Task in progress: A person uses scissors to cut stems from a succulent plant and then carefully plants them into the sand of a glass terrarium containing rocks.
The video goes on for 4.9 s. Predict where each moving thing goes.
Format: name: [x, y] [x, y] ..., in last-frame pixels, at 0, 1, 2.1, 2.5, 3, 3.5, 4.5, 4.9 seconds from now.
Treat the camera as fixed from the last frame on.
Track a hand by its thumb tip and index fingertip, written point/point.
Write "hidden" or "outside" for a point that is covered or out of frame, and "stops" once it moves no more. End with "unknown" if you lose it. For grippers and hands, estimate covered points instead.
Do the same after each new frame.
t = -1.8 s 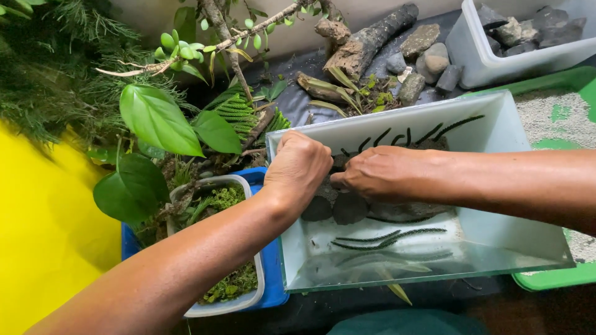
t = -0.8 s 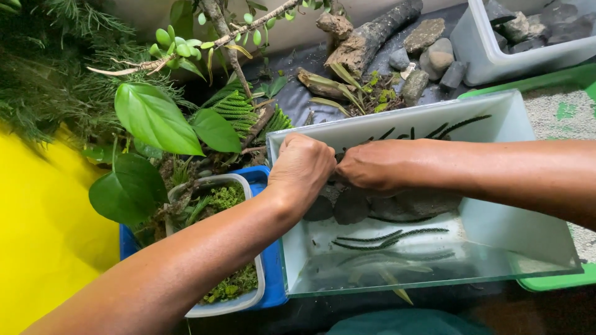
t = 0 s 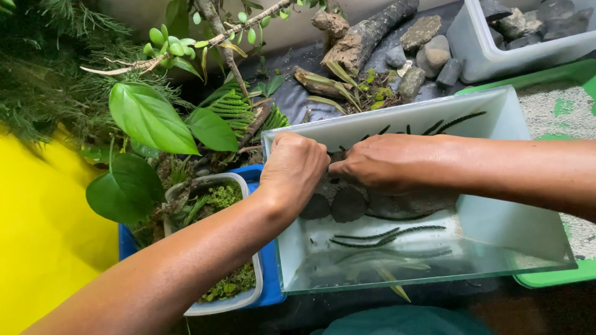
scissors with grey and red handles: hidden hidden [334, 158] [336, 156] [337, 159] [333, 180] [376, 123] [368, 135]
left hand: [290, 154]/[291, 169] [295, 152]/[291, 159] [278, 144]/[284, 152] [265, 149]/[273, 156] [264, 162]/[261, 173] [251, 219]/[217, 248] [354, 274]/[342, 274] [327, 281]/[334, 269]
right hand: [349, 165]/[342, 174] [348, 164]/[342, 173] [352, 171]/[345, 177] [356, 171]/[356, 174] [355, 175]/[355, 181] [352, 185]/[345, 194] [428, 149]/[407, 148] [418, 159]/[404, 157]

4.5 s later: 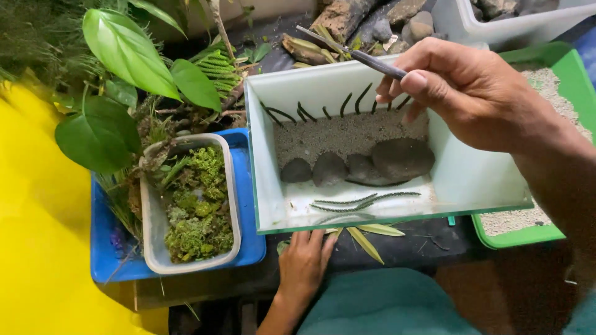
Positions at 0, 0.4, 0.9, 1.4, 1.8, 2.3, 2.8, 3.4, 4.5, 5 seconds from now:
scissors with grey and red handles: [359, 56] [351, 72] [351, 85] [345, 95] [345, 98] [346, 100] [350, 104] hidden hidden hidden
thin dark green stem cutting: hidden hidden hidden hidden [313, 255] [299, 193] [296, 107] hidden hidden hidden
left hand: [332, 238]/[321, 238] [306, 245]/[313, 233] [317, 239]/[320, 234] [333, 255]/[326, 248] [318, 269]/[300, 252] [301, 177]/[280, 144] [294, 114]/[292, 108] [267, 118]/[274, 122] [281, 119]/[283, 122] [277, 123]/[279, 126]
right hand: [406, 81]/[387, 86] [397, 95]/[385, 97] [390, 106]/[383, 103] [386, 114]/[381, 115] [385, 112]/[377, 113] [384, 113]/[374, 113] [375, 115]/[372, 116] [340, 152]/[360, 143] [332, 145]/[320, 150] [328, 142]/[313, 148]

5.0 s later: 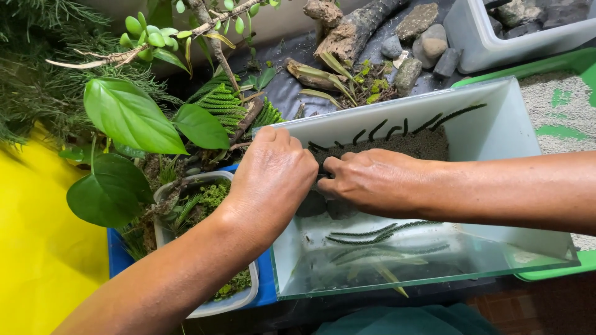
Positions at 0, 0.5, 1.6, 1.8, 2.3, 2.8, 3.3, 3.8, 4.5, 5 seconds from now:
right hand: [343, 183]/[327, 187] [343, 173]/[325, 179] [336, 172]/[323, 177] [336, 175]/[325, 180] [336, 185]/[338, 183] [339, 190]/[350, 191] [338, 182]/[350, 185] [334, 175]/[344, 188] [328, 172]/[339, 181] [333, 183]/[344, 180]

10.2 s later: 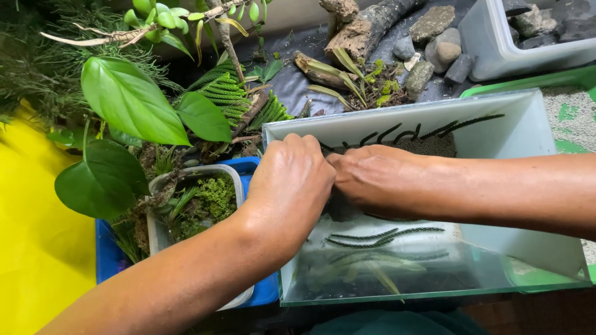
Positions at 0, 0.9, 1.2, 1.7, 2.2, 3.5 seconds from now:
left hand: [302, 175]/[300, 176] [305, 179]/[308, 189] [297, 180]/[304, 190] [291, 178]/[299, 193] [294, 180]/[302, 197] outside
right hand: [351, 177]/[354, 178] [352, 178]/[351, 187] [349, 180]/[351, 189] [349, 180]/[356, 191] [362, 183]/[344, 189] [435, 193]/[421, 173]

